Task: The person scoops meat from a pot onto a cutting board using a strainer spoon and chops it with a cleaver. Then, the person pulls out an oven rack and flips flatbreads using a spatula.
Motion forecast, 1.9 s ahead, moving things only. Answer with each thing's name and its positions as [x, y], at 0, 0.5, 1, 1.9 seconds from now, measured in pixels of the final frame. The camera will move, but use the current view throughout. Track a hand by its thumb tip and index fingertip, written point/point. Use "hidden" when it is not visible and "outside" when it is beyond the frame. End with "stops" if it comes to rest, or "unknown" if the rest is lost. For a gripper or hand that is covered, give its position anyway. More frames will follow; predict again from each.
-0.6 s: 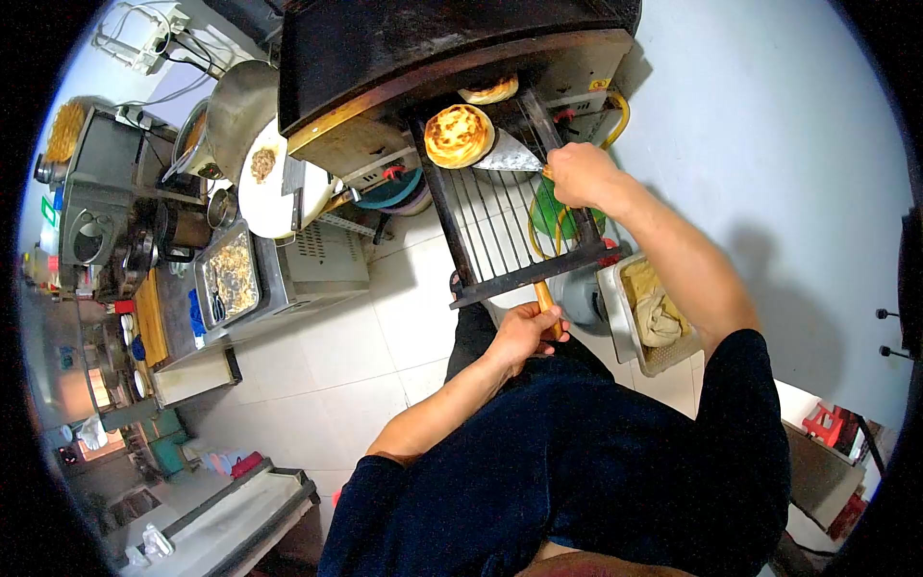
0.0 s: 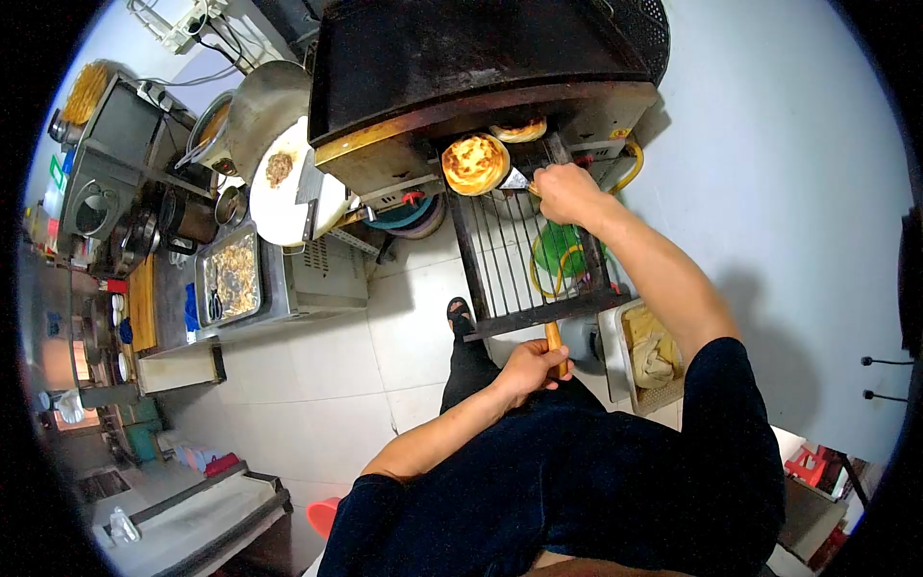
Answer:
metal spatula with wooden handle: [518, 180] [531, 174] [517, 177] [582, 214]
round golden flatbread: [475, 163] [475, 164] [474, 163] [506, 232]
right hand: [552, 196]/[551, 192] [574, 205]/[573, 194] [551, 196]/[552, 187] [636, 249]/[634, 241]

